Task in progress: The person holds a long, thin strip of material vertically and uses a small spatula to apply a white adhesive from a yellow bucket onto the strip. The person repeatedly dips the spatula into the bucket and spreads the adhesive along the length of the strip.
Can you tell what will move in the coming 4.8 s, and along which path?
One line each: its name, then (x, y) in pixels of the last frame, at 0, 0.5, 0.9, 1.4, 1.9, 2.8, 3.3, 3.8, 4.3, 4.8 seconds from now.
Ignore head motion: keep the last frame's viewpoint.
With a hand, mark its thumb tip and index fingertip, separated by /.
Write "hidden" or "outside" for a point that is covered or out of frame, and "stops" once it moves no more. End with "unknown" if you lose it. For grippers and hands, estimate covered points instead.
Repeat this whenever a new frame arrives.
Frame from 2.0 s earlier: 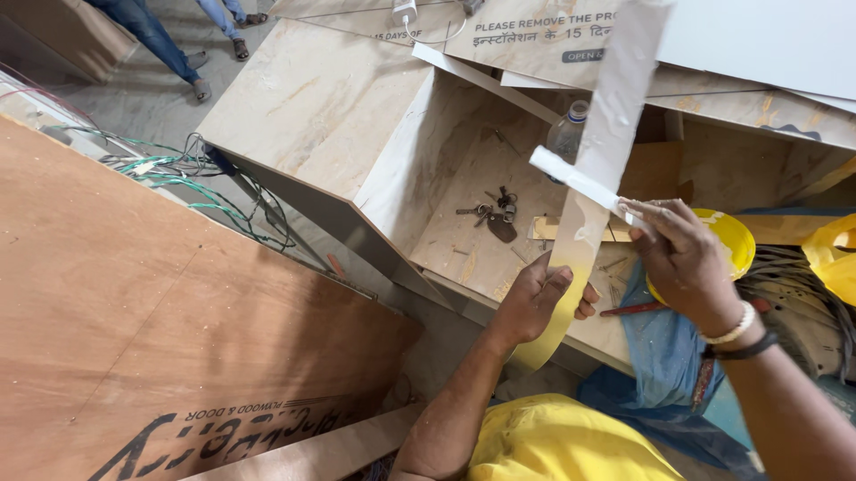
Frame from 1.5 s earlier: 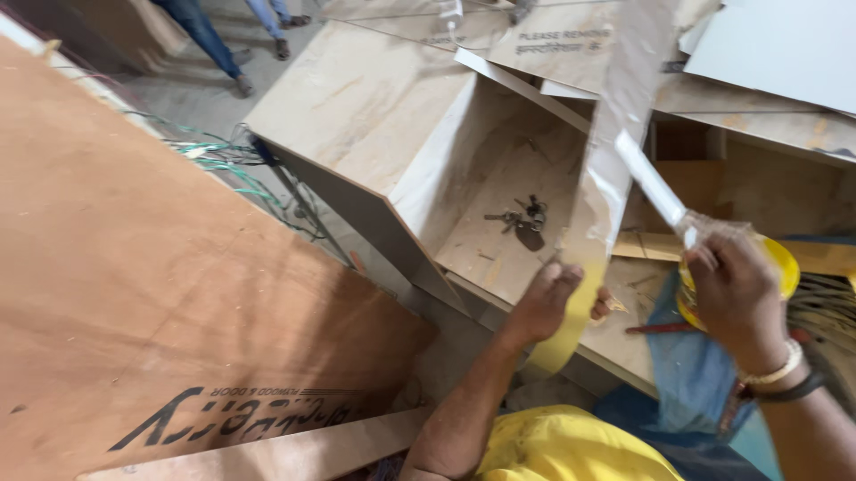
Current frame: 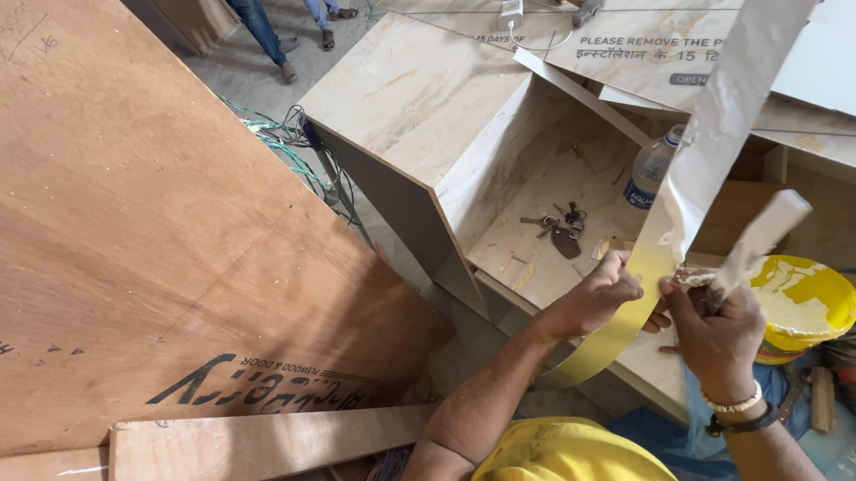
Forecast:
long gold laminate strip: (695, 174) (713, 196) (705, 188) (702, 177) (685, 171) (659, 181) (702, 222) (698, 198) (711, 180) (716, 172)
flat glue-coated spatula: (752, 250) (748, 224) (796, 170) (714, 190) (720, 245) (688, 314) (779, 208) (682, 278) (730, 172) (710, 271)
left hand: (644, 288)/(635, 262) (640, 307)/(654, 295) (647, 305)/(657, 292) (666, 311)/(667, 286) (638, 299)/(646, 273) (599, 312)/(624, 285) (654, 322)/(664, 289) (648, 308)/(664, 266) (651, 308)/(670, 271) (650, 301)/(662, 261)
right hand: (669, 285)/(678, 285) (716, 272)/(718, 263) (810, 233)/(815, 206) (764, 232)/(756, 213) (752, 311)/(751, 295) (707, 383)/(721, 348) (806, 278)/(799, 242) (700, 334)/(704, 307) (769, 229)/(759, 199) (717, 320)/(718, 295)

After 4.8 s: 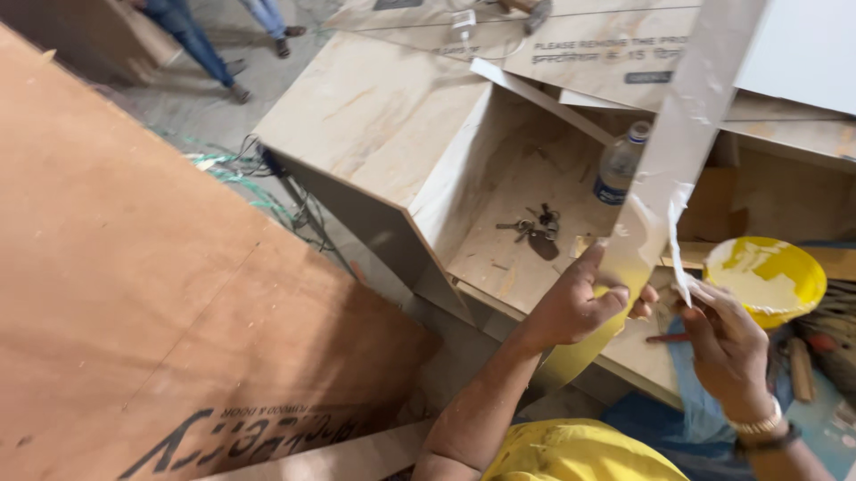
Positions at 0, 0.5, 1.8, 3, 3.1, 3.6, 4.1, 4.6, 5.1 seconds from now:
long gold laminate strip: (671, 160) (695, 165) (645, 160) (647, 171) (642, 167) (634, 158) (605, 164) (591, 187) (607, 174)
flat glue-coated spatula: (677, 257) (761, 144) (676, 238) (703, 232) (701, 228) (703, 217) (683, 227) (740, 222) (650, 153)
left hand: (625, 293)/(631, 251) (634, 296)/(643, 250) (611, 275)/(613, 245) (580, 244)/(533, 204) (577, 233)/(526, 198) (584, 301)/(588, 275) (573, 299)/(579, 290) (565, 306)/(571, 301) (591, 304)/(591, 300)
right hand: (688, 303)/(687, 279) (716, 195)/(723, 183) (653, 302)/(671, 285) (609, 275)/(627, 262) (606, 276)/(626, 262) (609, 266)/(624, 259) (589, 260)/(607, 255) (718, 289)/(693, 260) (700, 187)/(687, 178)

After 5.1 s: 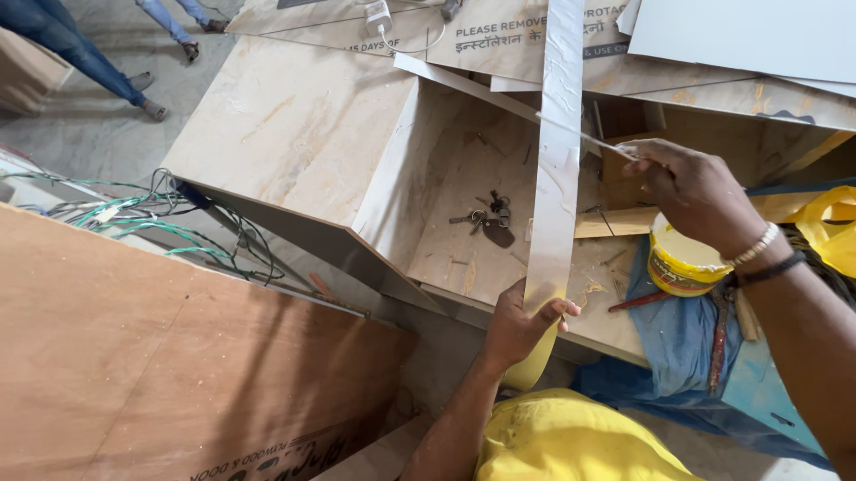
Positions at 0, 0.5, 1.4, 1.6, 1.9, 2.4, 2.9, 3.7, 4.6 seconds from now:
long gold laminate strip: (558, 167) (562, 172) (556, 160) (562, 162) (555, 164) (564, 179) (568, 178) (551, 167) (530, 168)
flat glue-coated spatula: (595, 140) (559, 191) (551, 175) (548, 184) (585, 263) (540, 250) (560, 197) (599, 123) (577, 253)
left hand: (566, 301)/(564, 294) (569, 298)/(569, 293) (569, 266)/(565, 261) (568, 267)/(569, 255) (530, 254)/(560, 252) (491, 229)/(572, 243) (559, 342)/(568, 327) (549, 322)/(536, 301) (520, 312)/(518, 289)
right hand: (648, 168)/(634, 160) (601, 228)/(593, 206) (593, 205)/(586, 187) (587, 225)/(585, 202) (604, 300)/(604, 278) (574, 287)/(567, 277) (590, 241)/(586, 232) (632, 154)/(629, 133) (603, 297)/(604, 279)

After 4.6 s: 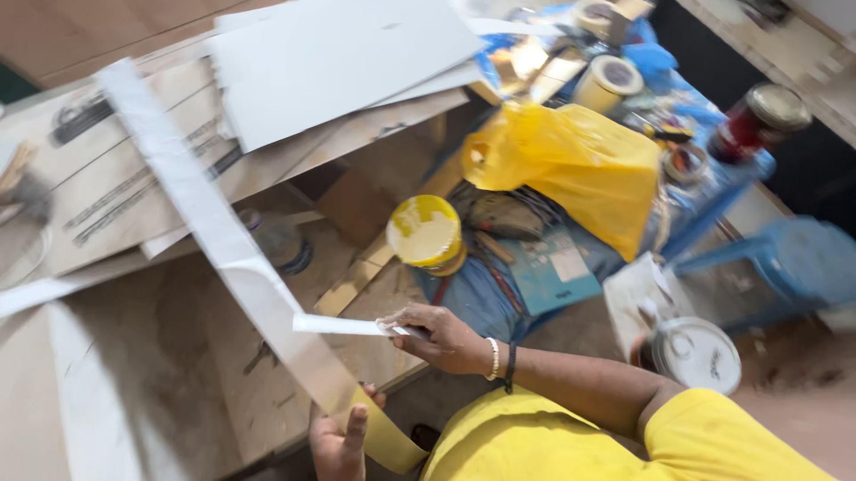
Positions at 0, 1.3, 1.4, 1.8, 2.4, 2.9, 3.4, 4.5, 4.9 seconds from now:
long gold laminate strip: (261, 287) (264, 284) (260, 289) (267, 297) (271, 262) (259, 273) (251, 258) (249, 286) (246, 296)
flat glue-coated spatula: (354, 326) (303, 381) (292, 391) (294, 332) (290, 255) (269, 240) (269, 233) (260, 252) (219, 295)
left hand: (360, 408)/(347, 384) (294, 402)/(344, 376) (294, 408)/(348, 371) (272, 409)/(316, 340) (490, 353)/(485, 338) (472, 369)/(477, 363) (363, 454)/(356, 449) (339, 405)/(354, 392) (337, 411)/(354, 397)
right hand: (400, 340)/(391, 325) (358, 393)/(338, 382) (351, 390)/(333, 385) (343, 349)/(324, 347) (341, 290)/(325, 280) (317, 286)/(304, 271) (318, 274)/(315, 271) (298, 257)/(301, 251) (267, 291)/(260, 277)

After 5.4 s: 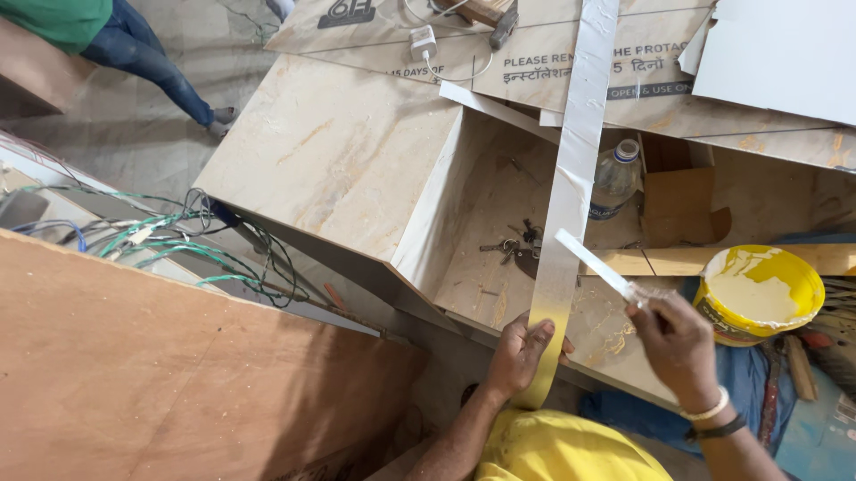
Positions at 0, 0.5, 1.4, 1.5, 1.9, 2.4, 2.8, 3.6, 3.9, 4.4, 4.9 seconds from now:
long gold laminate strip: (574, 180) (576, 174) (578, 186) (578, 189) (578, 191) (577, 187) (579, 191) (583, 187) (590, 189) (603, 168) (615, 153)
flat glue-coated spatula: (602, 270) (589, 186) (619, 203) (606, 193) (553, 234) (617, 259) (571, 197) (617, 132) (592, 165) (848, 289) hidden
left hand: (549, 324)/(561, 327) (559, 321)/(569, 321) (556, 322)/(565, 323) (557, 321)/(567, 322) (557, 317)/(566, 320) (555, 313)/(563, 317) (557, 318)/(564, 324) (556, 328)/(564, 328) (560, 327)/(570, 338) (576, 304)/(585, 320) (586, 298)/(596, 315)
right hand: (632, 302)/(635, 291) (624, 215)/(624, 200) (648, 245)/(650, 233) (638, 232)/(637, 216) (593, 270)/(587, 247) (652, 306)/(654, 286) (614, 219)/(603, 202) (644, 160)/(645, 150) (634, 212)/(633, 191) outside (792, 259)/(791, 263)

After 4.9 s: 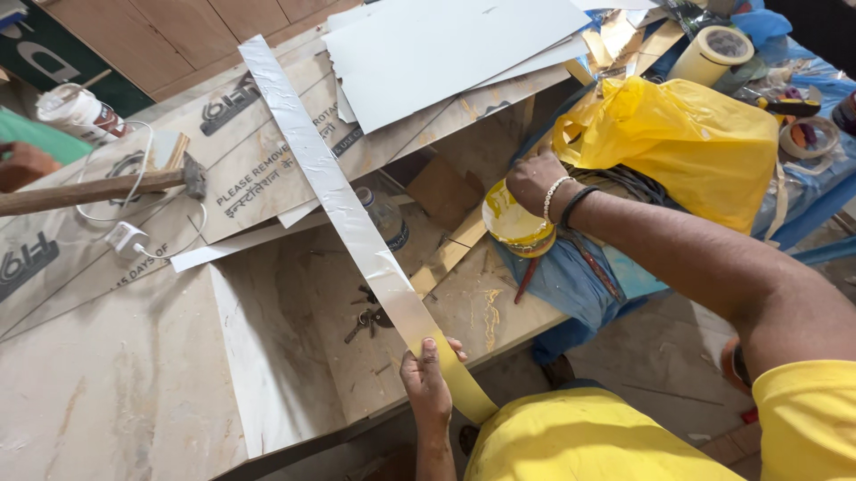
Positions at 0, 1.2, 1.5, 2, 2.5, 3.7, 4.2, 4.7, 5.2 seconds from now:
long gold laminate strip: (350, 220) (366, 217) stops
flat glue-coated spatula: hidden (522, 207) (538, 208) (548, 217) (550, 211) (550, 222) stops
left hand: (426, 340)/(445, 344) (435, 328)/(451, 331) (442, 326)/(458, 328) stops
right hand: (523, 189)/(525, 191) (534, 205)/(530, 199) (566, 206)/(563, 200) (583, 237)/(581, 229) (581, 245)/(576, 241) (570, 254)/(554, 264) (571, 256)/(553, 256) (568, 259)/(555, 254) (573, 258)/(563, 246)

